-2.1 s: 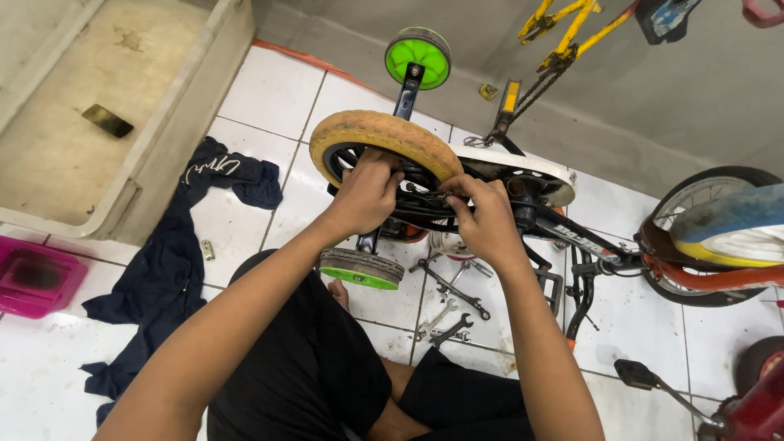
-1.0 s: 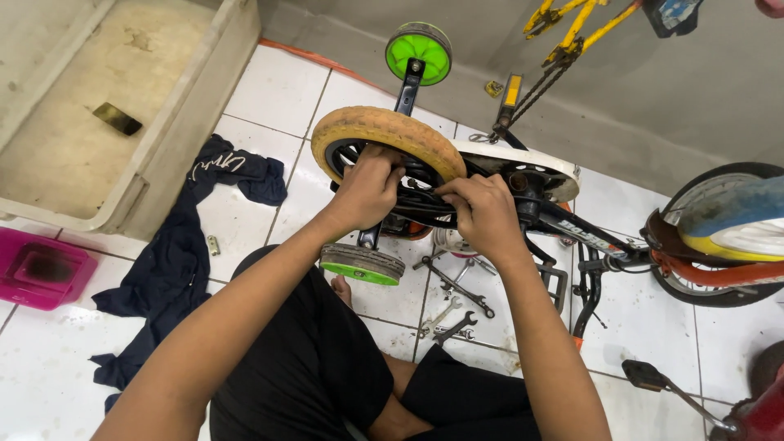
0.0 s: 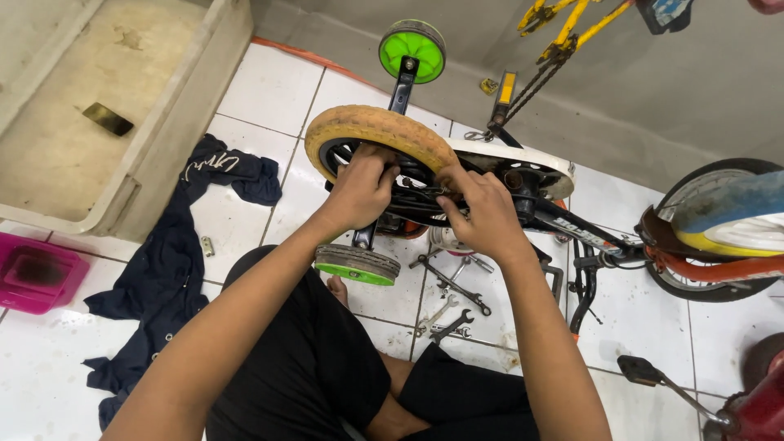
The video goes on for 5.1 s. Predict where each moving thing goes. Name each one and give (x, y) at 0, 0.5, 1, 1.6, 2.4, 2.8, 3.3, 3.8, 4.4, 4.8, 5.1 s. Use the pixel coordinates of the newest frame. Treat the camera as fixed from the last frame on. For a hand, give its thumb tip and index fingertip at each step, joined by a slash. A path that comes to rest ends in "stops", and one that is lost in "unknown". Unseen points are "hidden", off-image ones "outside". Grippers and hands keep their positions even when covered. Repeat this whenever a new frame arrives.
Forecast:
left hand: (396, 167)/(393, 182) (395, 167)/(395, 181) (396, 165)/(396, 175) (400, 172)/(402, 174) (387, 168)/(398, 174) (345, 198)/(352, 175) (357, 184)/(362, 167) (359, 168)/(364, 156) (353, 176)/(363, 152) (381, 196)/(361, 153) (375, 192)/(362, 153)
right hand: (438, 200)/(439, 183) (455, 187)/(438, 195) (454, 187)/(438, 194) (457, 201)/(446, 172) (487, 195)/(502, 178) (498, 213)/(526, 190) (501, 216)/(529, 194) stops

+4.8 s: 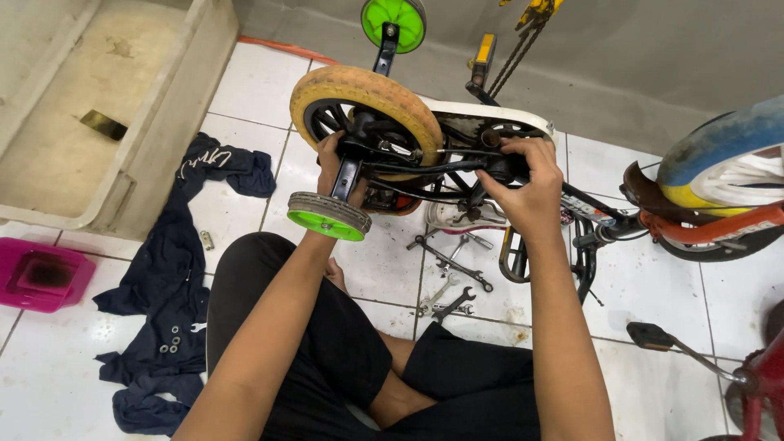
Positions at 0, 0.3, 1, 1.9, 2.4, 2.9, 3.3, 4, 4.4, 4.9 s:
black children's bicycle with green training wheels: (502, 168) (500, 168) (499, 166) (502, 170) (500, 179) (500, 183) (503, 176) (506, 172) (497, 156) (444, 139)
left hand: (365, 174)/(341, 131) (359, 170)/(342, 130) (356, 164)/(340, 135) (412, 205)/(398, 199) (416, 186)/(409, 180) (418, 182)/(414, 174) (417, 184)/(413, 175) (419, 186)/(413, 176) (413, 183)/(408, 185) (330, 314)/(339, 290)
right hand: (478, 171)/(503, 153) (478, 172)/(503, 156) (477, 170)/(500, 156) (489, 169)/(509, 155) (509, 189)/(530, 174) (512, 181)/(532, 185) (514, 170)/(534, 176) (514, 166)/(536, 169) (524, 181)/(534, 156) (356, 243)/(349, 226)

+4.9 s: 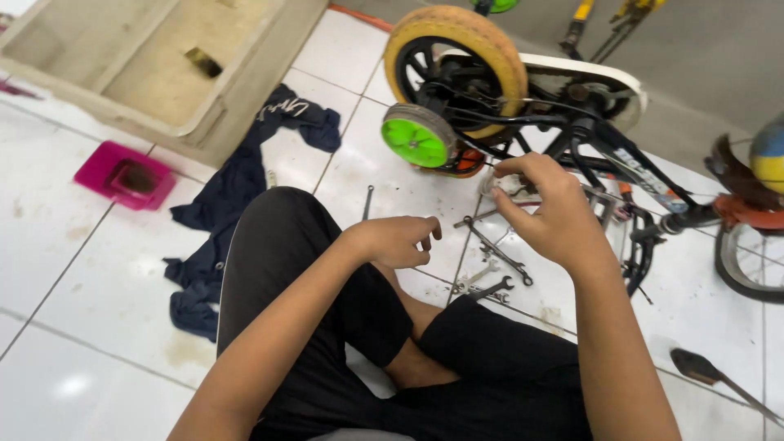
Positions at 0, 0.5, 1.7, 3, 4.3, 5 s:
small metal clamp bracket: (271, 179) (271, 179) (271, 179) (271, 179) (271, 179) (352, 162)
small metal bolt: hidden hidden (304, 162) (311, 135) (302, 129) (287, 122)
left hand: (420, 256)/(431, 238) (289, 216)/(289, 198) (284, 161)/(291, 167) (306, 138)/(311, 117) (300, 127)/(303, 120) (281, 117)/(288, 105)
right hand: (495, 193)/(496, 174) (349, 217)/(341, 202) (307, 164)/(311, 154) (312, 146)/(320, 140) (324, 151)/(326, 135) (319, 142)/(319, 132)

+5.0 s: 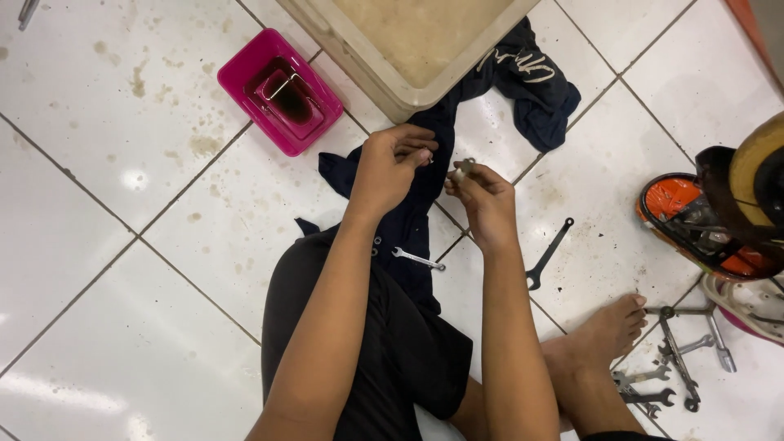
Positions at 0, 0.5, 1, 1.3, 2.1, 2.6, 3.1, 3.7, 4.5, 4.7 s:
small metal clamp bracket: (462, 170) (477, 189) (481, 191) (506, 198) (661, 318) outside outside outside outside outside
small metal bolt: (430, 159) (430, 159) (450, 168) (484, 187) hidden hidden outside hidden hidden hidden
left hand: (425, 152)/(436, 136) (426, 156)/(436, 137) (450, 162)/(453, 149) (485, 178)/(486, 175) (686, 376)/(699, 363) outside (777, 438)/(782, 425) (764, 298)/outside (775, 307)/outside (779, 310)/outside
right hand: (456, 178)/(457, 163) (467, 196)/(468, 171) (468, 199)/(464, 174) (493, 211)/(485, 182) (656, 327)/(640, 311) (763, 422)/(743, 403) outside/(783, 440) outside outside outside

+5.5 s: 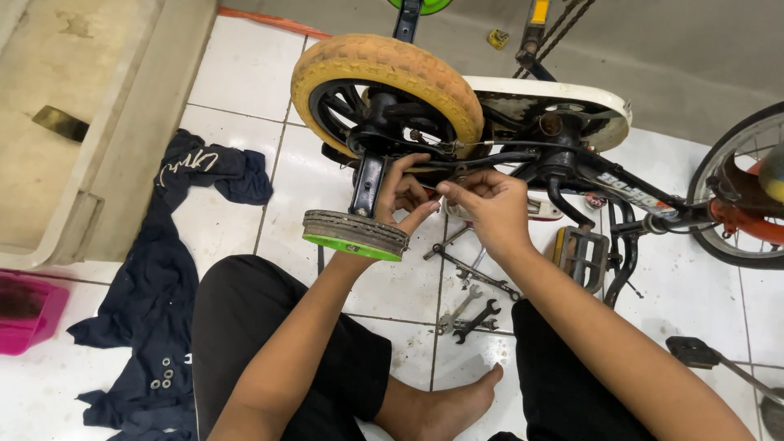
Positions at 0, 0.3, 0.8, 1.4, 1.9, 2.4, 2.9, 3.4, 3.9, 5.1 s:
small metal clamp bracket: (461, 180) (460, 180) (462, 153) stops
left hand: (437, 200)/(421, 151) (437, 202)/(424, 151) (436, 199)/(421, 150) (436, 201)/(420, 150) (435, 196)/(423, 143) (446, 203)/(438, 145) (445, 200)/(439, 145) (443, 199)/(440, 162) (441, 204)/(442, 161) (450, 175)/(449, 171)
right hand: (443, 186)/(459, 188) (442, 187)/(460, 190) (463, 170)/(477, 164) (462, 173)/(489, 160) (455, 170)/(482, 158) (445, 170)/(481, 154) (448, 175)/(492, 157) (447, 172)/(492, 158) (449, 167)/(497, 156) (449, 169)/(491, 159)

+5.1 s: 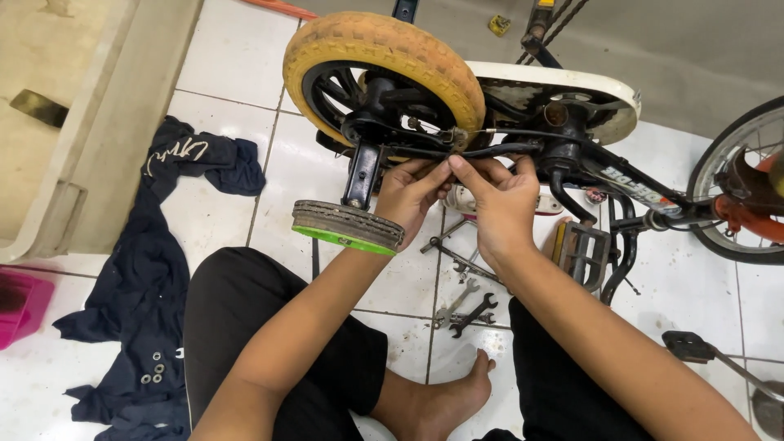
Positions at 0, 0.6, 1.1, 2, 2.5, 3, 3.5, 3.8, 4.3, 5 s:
right hand: (451, 159)/(494, 149) (452, 164)/(469, 151) (453, 152)/(474, 150) (467, 120)/(453, 130) (472, 118)/(463, 123) (475, 122)/(461, 122) (464, 125)/(462, 128) (461, 127)/(454, 125) (462, 130)/(459, 132) (464, 123)/(461, 126)

